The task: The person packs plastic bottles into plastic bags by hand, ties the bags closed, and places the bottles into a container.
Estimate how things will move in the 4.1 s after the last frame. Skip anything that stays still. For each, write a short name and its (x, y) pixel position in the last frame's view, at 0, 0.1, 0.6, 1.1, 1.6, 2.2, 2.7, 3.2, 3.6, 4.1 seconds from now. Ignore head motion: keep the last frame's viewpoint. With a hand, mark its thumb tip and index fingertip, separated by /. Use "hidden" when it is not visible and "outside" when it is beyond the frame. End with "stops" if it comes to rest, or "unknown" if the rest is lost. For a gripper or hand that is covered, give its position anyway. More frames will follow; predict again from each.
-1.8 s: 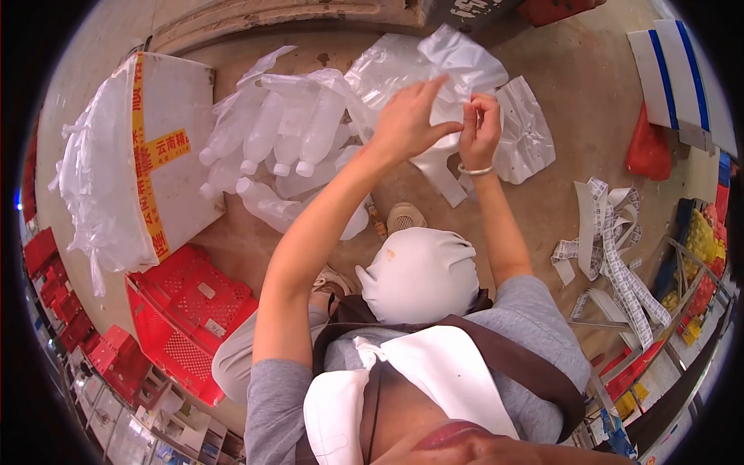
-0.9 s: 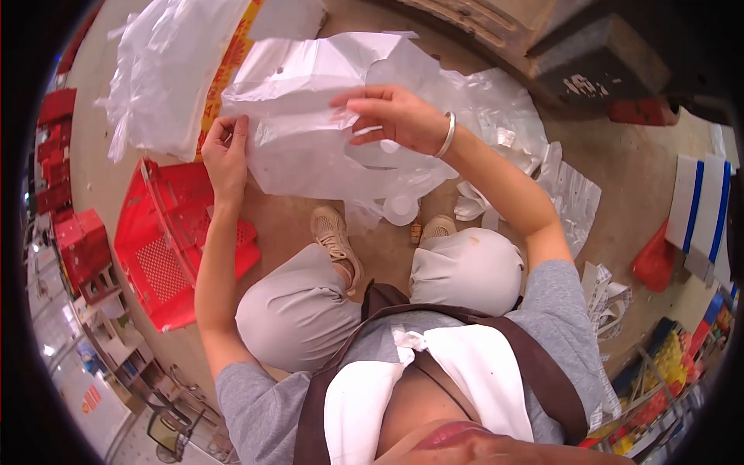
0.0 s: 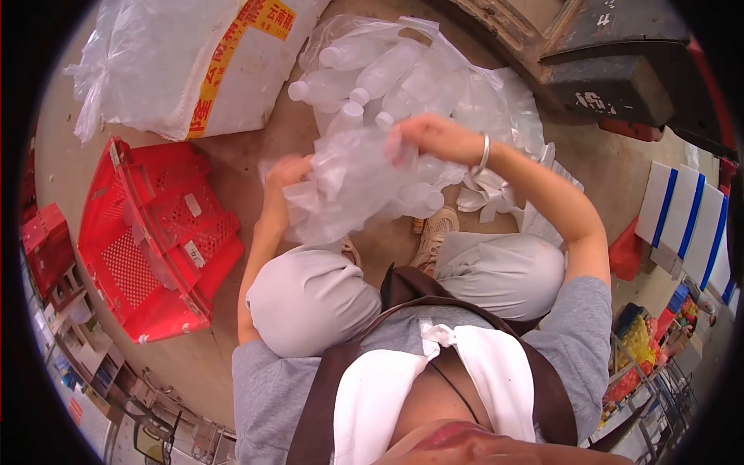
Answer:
translucent plastic bag: (343, 180) (312, 155) (291, 167) (273, 170) (247, 177) (240, 173) (242, 179) (245, 181) (246, 179) (230, 198)
frosted plastic bottle: hidden (428, 114) (430, 85) (255, 174) hidden hidden hidden hidden hidden hidden
frosted plastic bottle: (407, 95) (407, 95) (407, 95) (407, 95) (410, 97) (308, 115) hidden hidden hidden hidden
frosted plastic bottle: (387, 70) (387, 70) (387, 70) (387, 70) (387, 70) (387, 70) (387, 70) (387, 70) (376, 91) (252, 149)
left hand: (302, 173)/(304, 145) (280, 162)/(281, 143) (256, 167)/(248, 162) (213, 167)/(228, 154) (198, 176)/(204, 170) (192, 169)/(192, 140) (190, 180)/(187, 148) (193, 180)/(191, 150) (194, 182)/(189, 152) (184, 181)/(188, 152)
right hand: (395, 140)/(399, 153) (422, 118)/(413, 104) (405, 116)/(414, 66) (274, 189)/(264, 159) (424, 102)/(403, 84) (292, 163)/(283, 102) (369, 93)/(358, 82) (398, 90)/(376, 79) (391, 97)/(362, 74) (247, 195)/(235, 134)

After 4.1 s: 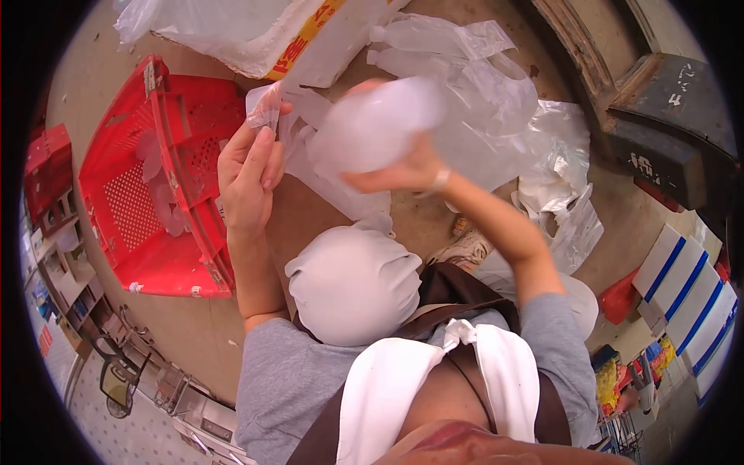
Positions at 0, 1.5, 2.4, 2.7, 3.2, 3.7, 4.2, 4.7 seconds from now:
translucent plastic bag: (320, 169) (341, 138) (345, 133) (344, 140) (346, 131) (344, 133) (323, 156) hidden
left hand: (261, 132)/(273, 95) (312, 128)/(316, 127) (303, 171)/(306, 167) (332, 133)/(332, 131) (345, 136)/(342, 131) (350, 175)/(350, 172) (268, 171)/(260, 164) unknown
right hand: (345, 171)/(353, 95) (345, 146)/(341, 135) (373, 83)/(375, 90) (351, 115)/(347, 107) (349, 136)/(340, 125) (359, 100)/(358, 104) (359, 211)/(319, 206) (588, 149)/(588, 144)

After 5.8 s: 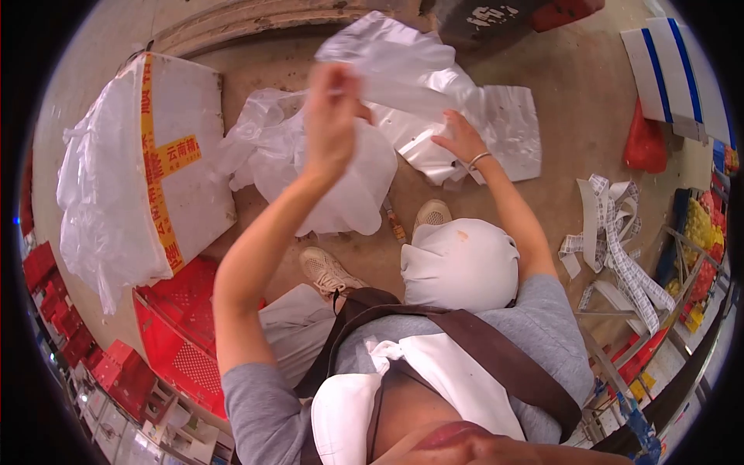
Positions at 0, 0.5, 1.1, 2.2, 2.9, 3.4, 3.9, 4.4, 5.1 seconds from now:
translucent plastic bag: (384, 64) (224, 175) (257, 256) (280, 258) (281, 260) (280, 269) (258, 275) (241, 271) (237, 289)
frosted plastic bottle: hidden hidden (230, 221) (224, 239) (225, 253) hidden hidden hidden hidden
frosted plastic bottle: hidden hidden hidden hidden hidden (262, 192) (213, 291) hidden hidden
left hand: (353, 73)/(354, 72) (185, 247)/(184, 241) (234, 288)/(228, 282) (271, 247)/(264, 241) (246, 245)/(239, 238) (255, 250)/(250, 242) (214, 270)/(216, 255) (210, 283)/(205, 278) (214, 304)/(215, 300)
right hand: (436, 138)/(446, 112) (269, 152)/(274, 159) (263, 269)/(281, 266) (270, 206)/(252, 190) (267, 243)/(252, 221) (262, 213)/(254, 182) (223, 310)/(199, 283) (275, 186)/(271, 175) (284, 187)/(265, 163)

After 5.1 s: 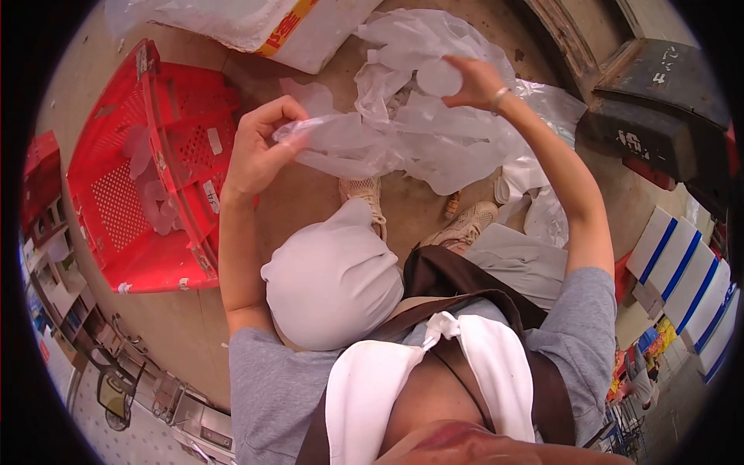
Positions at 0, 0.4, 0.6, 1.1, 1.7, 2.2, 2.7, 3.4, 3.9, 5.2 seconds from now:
translucent plastic bag: (337, 142) (346, 127) (343, 135) (300, 123) (309, 118) (312, 115) (329, 127) (288, 126) (301, 112) (330, 109)
frosted plastic bottle: (435, 79) (379, 87) (345, 100) hidden hidden hidden hidden hidden hidden hidden
frosted plastic bottle: hidden hidden hidden (418, 90) (314, 116) hidden hidden hidden hidden hidden
frosted plastic bottle: (401, 56) (401, 56) (401, 56) (401, 56) (401, 56) (405, 64) (349, 147) hidden hidden hidden
left hand: (303, 134)/(307, 129) (340, 90)/(349, 67) (332, 108)/(337, 78) (268, 125)/(259, 85) (269, 140)/(243, 103) (286, 143)/(261, 104) (294, 140)/(281, 102) (201, 194)/(186, 160) (346, 104)/(347, 108) (347, 95)/(340, 91)
right hand: (447, 97)/(448, 62) (384, 118)/(374, 63) (345, 116)/(335, 72) (472, 110)/(466, 43) (370, 92)/(368, 84) (432, 85)/(435, 59) (310, 118)/(312, 132) (402, 117)/(403, 110) (342, 99)/(338, 85) (341, 83)/(335, 77)

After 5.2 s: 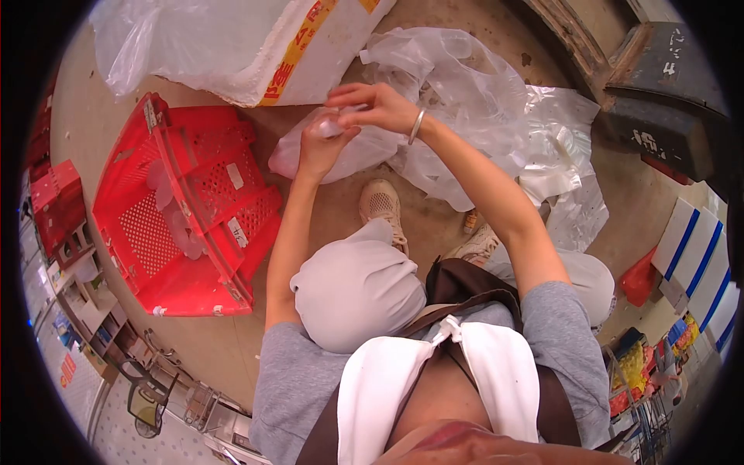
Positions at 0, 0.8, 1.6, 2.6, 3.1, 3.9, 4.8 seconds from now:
translucent plastic bag: (337, 149) (326, 143) (328, 144) (118, 13) outside outside outside
translucent plastic bag: hidden hidden hidden hidden (555, 135) (563, 135) (508, 47)
left hand: (354, 129)/(346, 126) (325, 154)/(330, 143) (336, 149)/(331, 146) unknown
right hand: (345, 121)/(339, 115) (342, 112)/(340, 117) (358, 105)/(358, 101) (494, 86)/(495, 83) (544, 174)/(554, 172) (566, 154)/(565, 158) (571, 101)/(553, 94)

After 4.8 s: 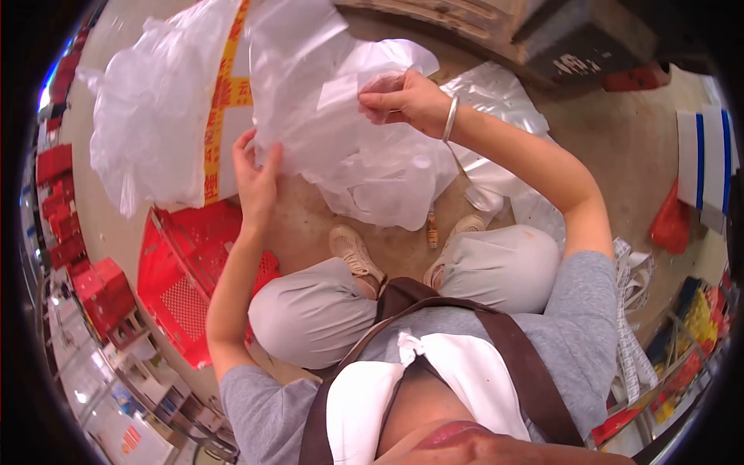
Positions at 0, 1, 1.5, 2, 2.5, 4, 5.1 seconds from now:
translucent plastic bag: (308, 93) (300, 227) (300, 225) (291, 242) (270, 221) stops
large crumpled plastic bag: (384, 157) (349, 150) (312, 146) stops
frosted plastic bottle: (303, 119) (303, 119) (300, 122) (222, 202) hidden hidden hidden
frosted plastic bottle: hidden hidden hidden hidden hidden (338, 146) (258, 203)
left hand: (276, 143)/(258, 130) (271, 253)/(269, 249) (280, 223)/(268, 208) (235, 209)/(249, 202) (238, 220)/(230, 215) (220, 218)/(227, 212) (253, 225)/(244, 222)
right hand: (363, 98)/(360, 101) (342, 117)/(336, 98) (318, 120)/(299, 106) (236, 231)/(214, 196) (351, 157)/(350, 149) (281, 226)/(269, 201) (263, 227)/(246, 183)

